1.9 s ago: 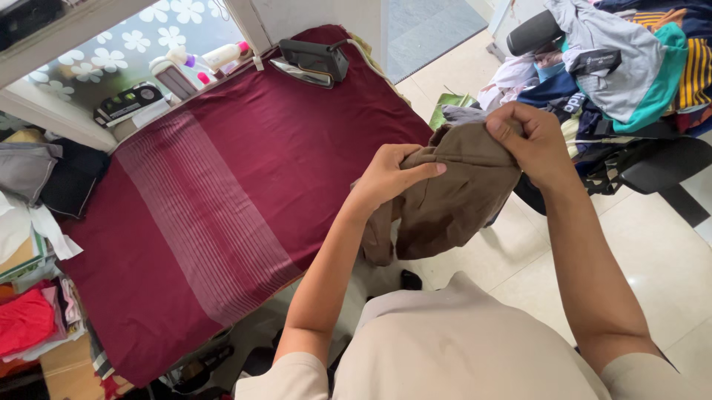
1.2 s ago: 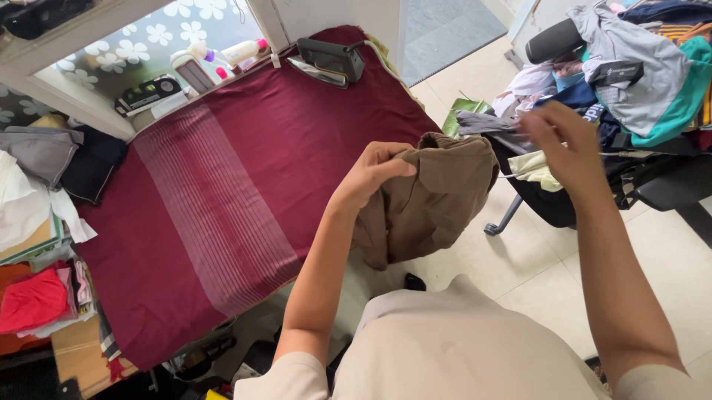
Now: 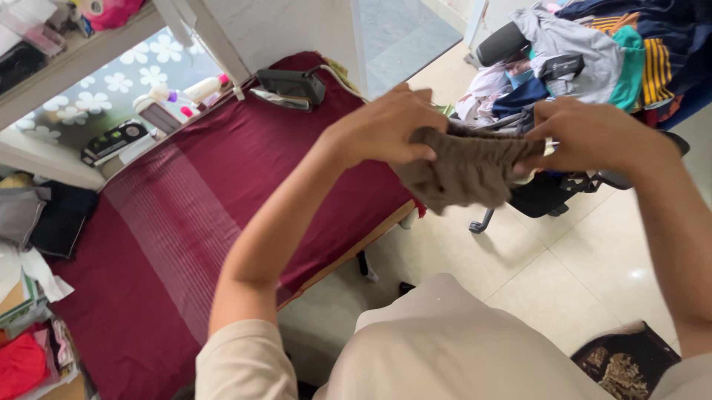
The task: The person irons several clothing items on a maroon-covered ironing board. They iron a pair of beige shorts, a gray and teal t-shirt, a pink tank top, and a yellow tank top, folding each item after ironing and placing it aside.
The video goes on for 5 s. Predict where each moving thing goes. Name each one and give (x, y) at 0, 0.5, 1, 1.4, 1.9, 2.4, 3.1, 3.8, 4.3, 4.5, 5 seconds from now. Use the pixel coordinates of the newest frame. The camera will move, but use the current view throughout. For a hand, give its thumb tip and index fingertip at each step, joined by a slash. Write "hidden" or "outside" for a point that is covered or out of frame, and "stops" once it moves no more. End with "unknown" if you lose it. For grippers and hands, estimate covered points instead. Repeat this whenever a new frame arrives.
brown cargo pants: (467, 167) (474, 103) (402, 37) (311, 203) (303, 227) (301, 228) (296, 252) (303, 251) (301, 250) (294, 254) (287, 255)
dark gray clothes iron: (288, 90) (288, 90) (288, 90) (288, 90) (288, 90) (288, 90) (288, 90) (288, 96) (254, 151) (238, 200) (228, 208)
left hand: (432, 159)/(428, 141) (426, 21)/(441, 10) (279, 48)/(287, 24) (219, 252)/(219, 248) (226, 300)/(217, 309) (242, 322)/(231, 316) (226, 296)/(207, 304) (219, 303)/(210, 311) (219, 316)/(210, 326) (217, 314)/(208, 323) (218, 311)/(208, 319)
right hand: (519, 176)/(529, 153) (559, 55)/(573, 38) (386, 117)/(388, 96) (242, 301)/(233, 294) (361, 176)/(365, 170) (377, 143)/(379, 137) (373, 168)/(395, 155) (359, 125)/(359, 105) (316, 165)/(323, 150) (302, 223)/(304, 210) (277, 227)/(285, 211)

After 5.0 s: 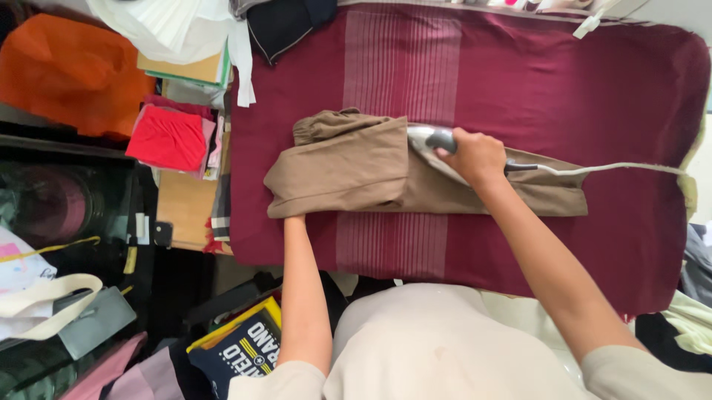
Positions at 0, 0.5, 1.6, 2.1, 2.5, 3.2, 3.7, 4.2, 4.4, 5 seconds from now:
brown cargo pants: (406, 172) (400, 172) (410, 175) (405, 174) (416, 165) (412, 184) (433, 175) (438, 175) (427, 175) (445, 177)
dark gray clothes iron: (454, 153) (404, 134) (494, 186) (482, 198) (446, 193) (578, 157) (598, 113) stops
left hand: (308, 165)/(290, 155) (308, 167)/(289, 155) (309, 172)/(289, 155) (305, 173)/(285, 153) (313, 171)/(292, 150) (325, 171)/(299, 146) (492, 192)/(493, 146) (327, 195)/(320, 185) (313, 192)/(299, 183) (316, 195)/(302, 174)
right hand: (436, 157)/(459, 149) (386, 141)/(403, 129) (486, 198)/(496, 182) (474, 206)/(493, 193) (425, 203)/(441, 192) (567, 154)/(602, 155) (598, 155)/(543, 163) (564, 172)/(566, 170) (545, 155)/(556, 154) (580, 176)/(578, 168)

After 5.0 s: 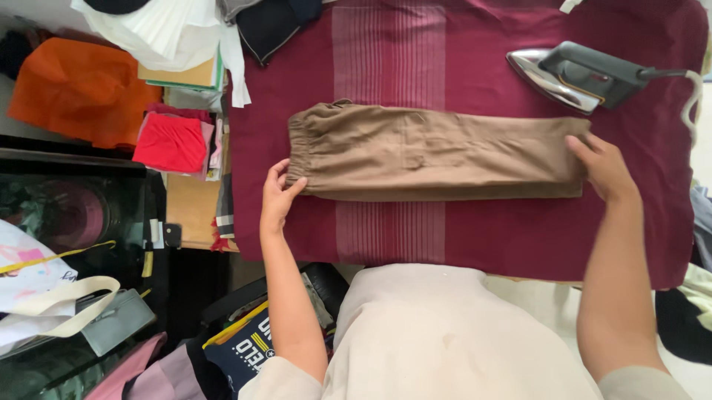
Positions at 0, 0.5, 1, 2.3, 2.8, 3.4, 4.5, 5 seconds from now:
brown cargo pants: (434, 153) (433, 156) (441, 163) (443, 152) (443, 152) (443, 152) (419, 134) (428, 152)
dark gray clothes iron: (576, 78) (576, 78) (576, 78) (396, 156) (424, 178) (584, 152) (598, 96) (598, 96)
left hand: (308, 179)/(294, 160) (371, 197)/(367, 184) (410, 178)/(392, 121) (339, 167)/(319, 142) (349, 156)/(345, 135) (391, 136)/(378, 108) (292, 102)/(298, 86) (304, 180)/(312, 166)
right hand: (567, 142)/(567, 136) (575, 156)/(573, 154) (589, 161)/(587, 159) (383, 157)/(396, 144) (411, 179)/(422, 166) (569, 144)/(595, 146) (576, 147)/(567, 136) (561, 187)/(558, 182)

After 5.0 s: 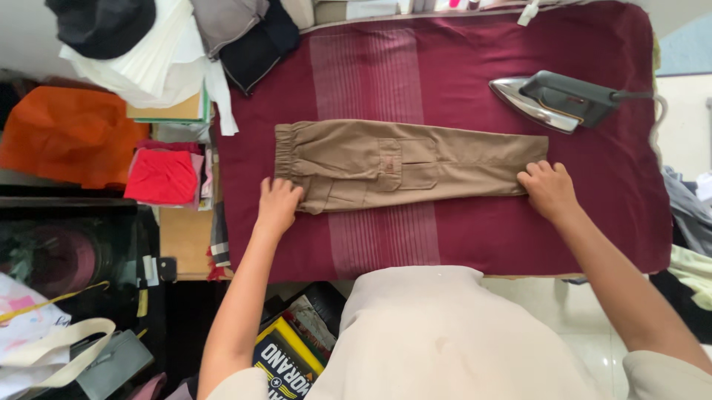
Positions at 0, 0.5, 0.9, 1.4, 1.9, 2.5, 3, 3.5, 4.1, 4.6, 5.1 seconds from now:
brown cargo pants: (406, 164) (403, 164) (398, 164) (374, 159) (391, 162) (391, 162) (391, 162) (391, 162) (403, 159) stops
dark gray clothes iron: (554, 101) (554, 101) (554, 101) (477, 117) (364, 128) (491, 156) (412, 167) (555, 102) (560, 96) (560, 96) (541, 93)
left hand: (291, 203)/(298, 189) (434, 196)/(430, 160) (445, 162)/(445, 153) (272, 164)/(272, 159) (320, 185)/(307, 145) (320, 184)/(305, 143) (317, 186)/(307, 144) (327, 183)/(315, 139) (441, 186)/(446, 153) (395, 159)/(378, 130) (303, 156)/(275, 145)
right hand: (533, 185)/(529, 181) (539, 182)/(545, 187) (471, 145)/(475, 139) (476, 122)/(489, 107) (353, 134)/(364, 122) (483, 159)/(496, 146) (406, 174)/(421, 160) (530, 95)/(561, 76) (522, 135)/(511, 144) (525, 143)/(535, 133) (531, 85)/(551, 69)

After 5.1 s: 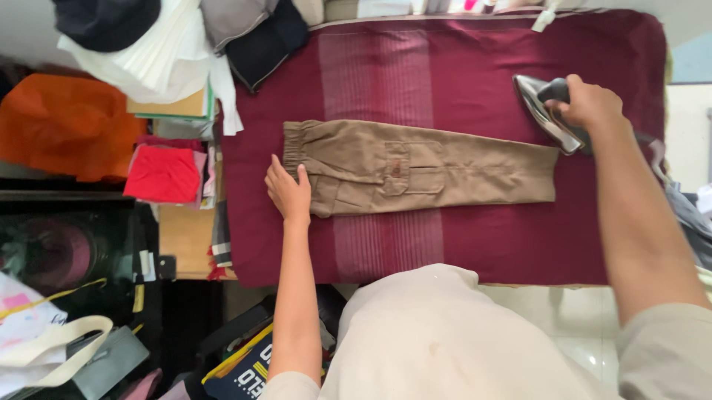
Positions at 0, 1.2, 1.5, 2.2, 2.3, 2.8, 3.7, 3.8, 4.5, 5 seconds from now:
brown cargo pants: (412, 169) (412, 169) (407, 167) (364, 165) (368, 165) (407, 173) (409, 184) (409, 184) (344, 298) outside
dark gray clothes iron: (553, 112) (573, 156) (584, 153) stops
left hand: (305, 166)/(277, 154) (301, 157)/(278, 155) (389, 177)/(379, 152) (389, 168)/(384, 156) (389, 171)/(380, 156) (437, 204)/(429, 173) (381, 177)/(370, 164) (385, 183)/(364, 164) (328, 319)/(315, 315) outside
right hand: (542, 103)/(563, 87) (563, 145)/(599, 135) (526, 178)/(554, 181) (431, 181)/(439, 164) (452, 172)/(463, 161) (493, 175)/(491, 162) (417, 179)/(427, 150) (409, 184)/(418, 155) (364, 269)/(354, 253) outside

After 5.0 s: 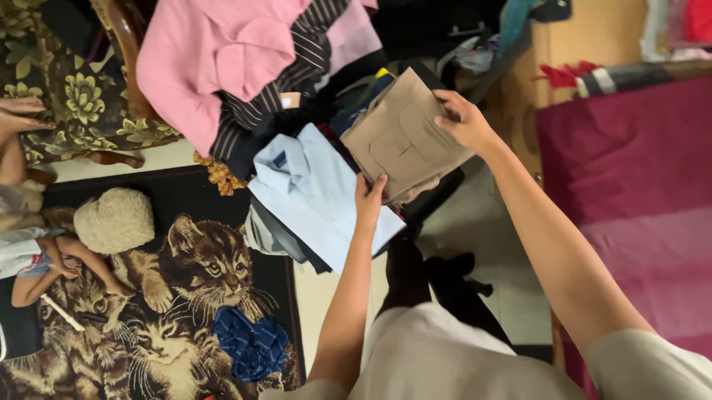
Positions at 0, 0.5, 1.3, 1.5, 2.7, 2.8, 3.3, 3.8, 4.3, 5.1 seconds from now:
brown cargo pants: (408, 136) (487, 100) stops
left hand: (384, 178)/(377, 171) (438, 179)/(428, 157) outside outside outside outside outside outside outside outside
right hand: (438, 125)/(438, 98) (490, 171)/(499, 145) outside outside outside outside outside outside outside outside

